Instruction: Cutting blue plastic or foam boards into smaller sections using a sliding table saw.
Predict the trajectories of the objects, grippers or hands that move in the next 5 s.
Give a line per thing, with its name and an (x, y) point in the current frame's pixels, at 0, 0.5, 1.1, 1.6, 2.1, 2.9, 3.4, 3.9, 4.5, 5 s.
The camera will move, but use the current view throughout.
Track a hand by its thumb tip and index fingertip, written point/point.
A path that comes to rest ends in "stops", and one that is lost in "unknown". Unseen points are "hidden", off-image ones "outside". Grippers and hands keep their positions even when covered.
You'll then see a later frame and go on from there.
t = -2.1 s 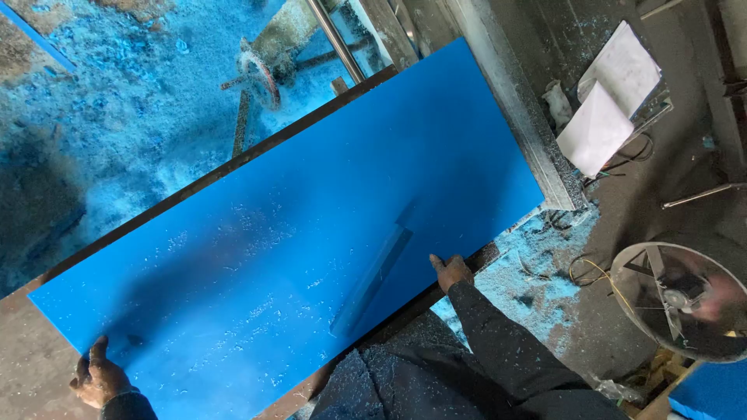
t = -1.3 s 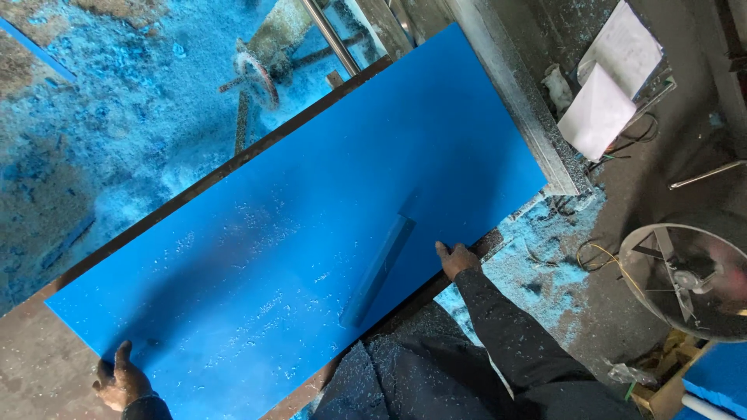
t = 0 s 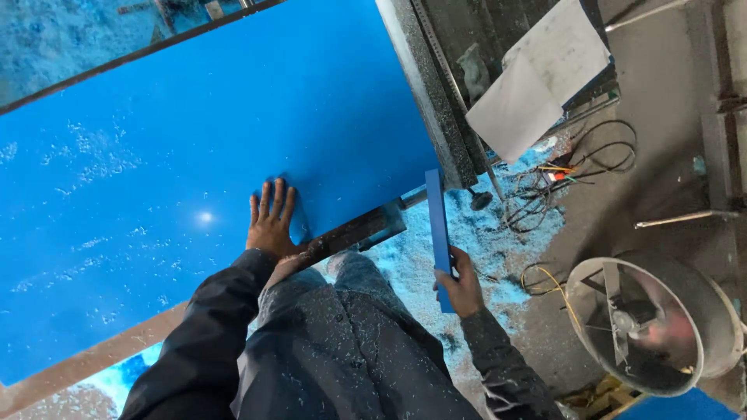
large blue plastic board: (193, 175) (199, 175) (187, 175) (183, 170) (180, 169) (176, 160) (171, 142) (166, 126) (164, 117) (158, 99)
narrow blue push stick: (440, 240) (454, 239) (458, 239) (458, 236) (459, 234) (455, 225) (450, 213) (444, 201) (444, 191) (438, 171)
rusty metal sliding saw table: (158, 329) (163, 324) (168, 320) (167, 314) (167, 312) (167, 302) (163, 286) (160, 273) (159, 266) (147, 251)
left hand: (316, 244)/(289, 188) (311, 247)/(289, 189) (317, 252)/(292, 193) (315, 250)/(291, 190) (314, 247)/(290, 189) (313, 238)/(286, 179) (305, 227)/(279, 165) (298, 219)/(273, 153) (296, 210)/(270, 144) (290, 193)/(260, 127)
right hand: (436, 270)/(448, 247) (459, 275)/(467, 284) (463, 272)/(474, 284) (465, 271)/(475, 279) (465, 268)/(485, 268) (462, 258)/(481, 257) (459, 246)/(479, 244) (451, 235)/(469, 240) (452, 225)/(469, 240) (447, 207)/(464, 220)

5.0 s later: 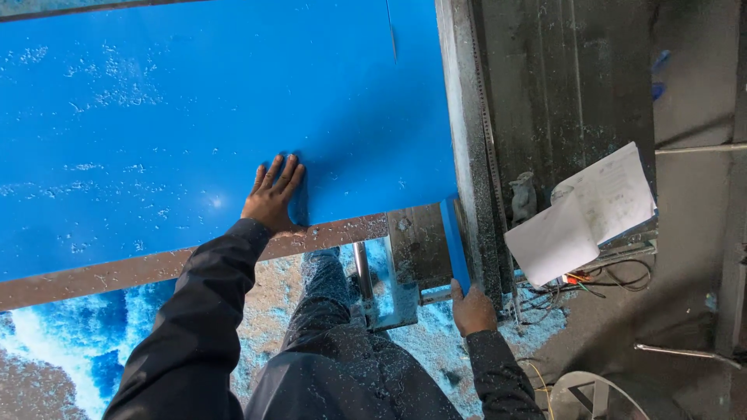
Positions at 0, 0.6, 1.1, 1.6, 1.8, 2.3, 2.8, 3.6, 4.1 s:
large blue plastic board: (212, 119) (218, 96) (221, 84) (214, 61) (213, 51) (213, 31) (212, 22) (204, 6) (169, 6)
narrow blue push stick: (456, 251) (451, 227) (448, 212) (447, 195) (446, 186) (445, 163) (445, 152) (442, 138) (439, 78)
rusty metal sliding saw table: (158, 266) (147, 241) (147, 227) (142, 207) (142, 197) (139, 172) (136, 162) (121, 151) (100, 163)
blue plastic strip: hidden hidden hidden hidden hidden (414, 35) (413, 30) (409, 16) outside
left hand: (310, 235)/(301, 167) (301, 212)/(292, 140) (294, 200)/(287, 128) (290, 183)/(283, 108) (288, 174)/(282, 98) (286, 156)/(280, 76) (284, 146)/(276, 65) (282, 134)/(269, 50) (264, 146)/(252, 65)
right hand: (455, 285)/(467, 300) (451, 262)/(465, 274) (449, 249)/(465, 259) (446, 232)/(462, 247) (445, 223)/(461, 239) (445, 202)/(464, 214) (445, 190)/(462, 205) (445, 176)/(464, 189) (440, 128)/(458, 151)

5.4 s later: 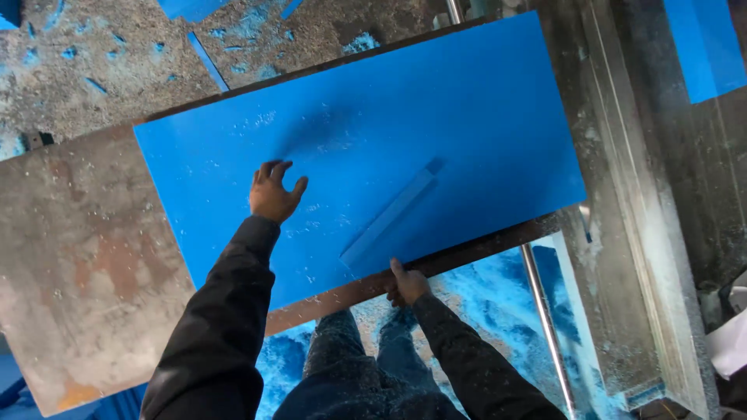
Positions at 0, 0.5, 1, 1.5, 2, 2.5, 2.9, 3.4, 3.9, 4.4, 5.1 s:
large blue plastic board: (362, 166) (363, 165) (348, 170) (363, 191) (377, 258) (386, 313) (379, 303) (395, 302) (411, 317) (421, 309) (414, 323)
narrow blue push stick: (389, 218) (389, 218) (389, 218) (389, 218) (389, 218) (389, 218) (389, 218) (444, 366) (557, 374) (587, 383) outside
rusty metal sliding saw table: (315, 307) (284, 302) (289, 305) (346, 358) outside outside outside outside stops
left hand: (305, 182)/(290, 165) (333, 84)/(316, 54) (314, 74)/(294, 58) (345, 94)/(321, 87) (355, 154)/(323, 149) (373, 247)/(346, 223) (313, 352)/(291, 348) (246, 346)/(209, 347) (239, 368)/(238, 355) (272, 349)/(235, 359) (427, 363)/(399, 343)
right hand: (394, 268)/(405, 292) (384, 273)/(391, 276) (360, 272)/(367, 294) (442, 305)/(440, 295) (481, 339)/(477, 341) (470, 385)/(480, 384) (469, 374)/(472, 373) (447, 365)/(447, 345) (529, 367)/(542, 351) (545, 343)/(560, 329) (625, 361)/(614, 353)

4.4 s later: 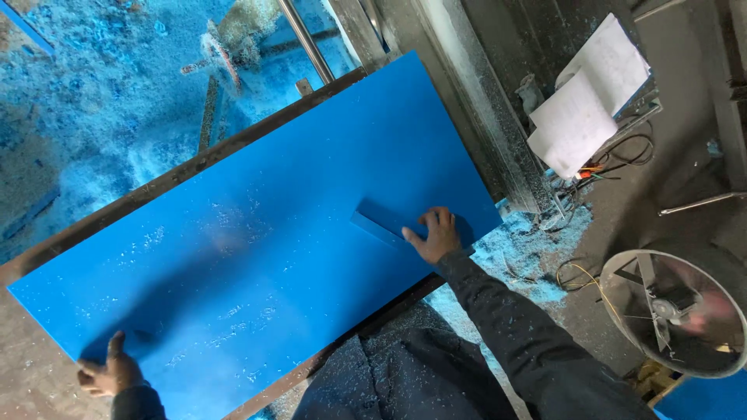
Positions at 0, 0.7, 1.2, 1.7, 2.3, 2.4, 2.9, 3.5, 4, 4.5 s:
large blue plastic board: (268, 243) (243, 251) (249, 254) (247, 248) (276, 247) (277, 253) (283, 251) (284, 240) (288, 237) (301, 219)
narrow blue push stick: (399, 238) (390, 249) (390, 249) (390, 249) (406, 249) (408, 252) (418, 231) (420, 225) (424, 221) (441, 214)
left hand: (115, 333)/(74, 356) (272, 288)/(229, 275) (270, 292)/(223, 280) (141, 351)/(111, 348) (75, 312)/(35, 323) (71, 318)/(42, 320) (69, 331)/(75, 322) (62, 319)/(69, 306) (86, 309)/(75, 309) (177, 266)/(123, 274)
right hand: (406, 236)/(419, 219) (494, 230)/(491, 229) (407, 97)/(422, 81) (485, 265)/(490, 265) (416, 292)/(431, 263) (424, 287)/(443, 265) (429, 280)/(453, 259) (426, 276)/(449, 257) (430, 273)/(449, 258) (452, 265)/(460, 249)

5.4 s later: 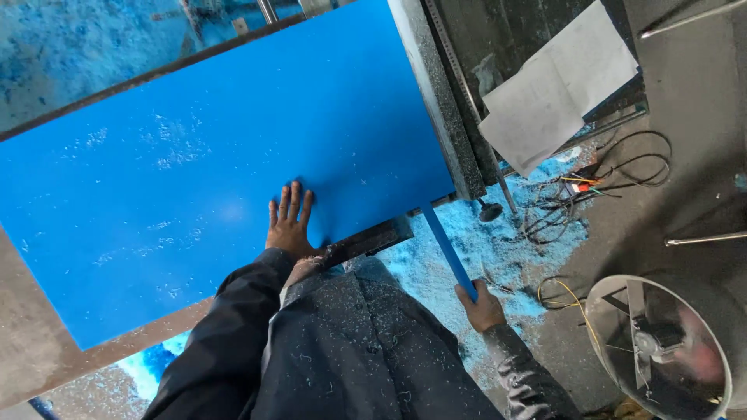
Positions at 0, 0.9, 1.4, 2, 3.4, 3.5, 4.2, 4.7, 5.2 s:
large blue plastic board: (228, 169) (238, 164) (224, 164) (213, 155) (201, 118) (201, 118) (187, 95) (181, 81) (176, 57)
narrow blue push stick: (451, 254) (463, 247) (461, 247) (460, 242) (451, 212) (450, 210) (447, 183) (444, 170) (440, 152)
rusty metal sliding saw table: (158, 333) (170, 332) (150, 318) (139, 302) (133, 261) (133, 257) (114, 231) (109, 210) (102, 181)
left hand: (328, 250)/(308, 190) (328, 257)/(306, 194) (328, 250)/(306, 189) (325, 244)/(303, 183) (309, 219)/(286, 153) (308, 218)/(285, 151) (302, 197)/(278, 126) (298, 185)/(272, 113) (289, 168)/(262, 92)
right hand: (458, 290)/(468, 291) (472, 282)/(479, 293) (466, 281)/(480, 282) (465, 275)/(481, 273) (456, 242)/(469, 250) (456, 239)/(472, 244) (452, 208)/(471, 215) (449, 195)/(473, 199) (443, 177)/(469, 181)

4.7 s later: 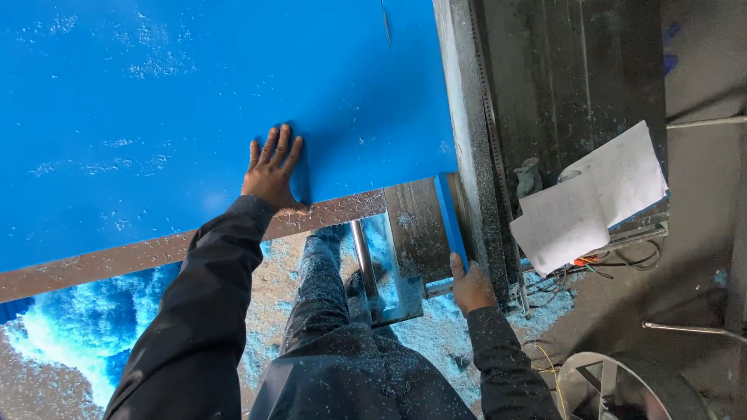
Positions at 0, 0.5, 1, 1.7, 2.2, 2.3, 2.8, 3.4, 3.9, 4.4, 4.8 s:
large blue plastic board: (212, 87) (214, 63) (206, 39) (205, 9) outside outside outside outside outside (185, 14) outside
narrow blue push stick: (452, 225) (452, 207) (450, 186) (442, 153) (440, 133) (441, 128) (433, 52) (329, 61) (266, 80) (299, 134) (250, 105)
rusty metal sliding saw table: (126, 258) (126, 235) (121, 209) (123, 167) (119, 143) (115, 138) (93, 128) (46, 130) (185, 149) (64, 170) (26, 133)
blue plastic strip: hidden hidden hidden (406, 12) (405, 0) outside outside hidden hidden hidden hidden
left hand: (308, 216)/(300, 140) (304, 197)/(295, 116) (297, 175)/(286, 90) (285, 142)/(272, 51) (280, 121)/(268, 29) (279, 118)/(267, 24) (278, 103)/(262, 8) (288, 78)/(278, 7) (211, 4)/outside outside outside
right hand: (455, 258)/(474, 263) (454, 240)/(475, 244) (454, 217)/(472, 227) (444, 182)/(460, 201) (442, 163)/(457, 184) (443, 156)/(459, 176) (435, 76)/(454, 103) (304, 105)/(318, 117) (242, 111)/(264, 122) (271, 187)/(271, 160) (212, 125)/(225, 148)

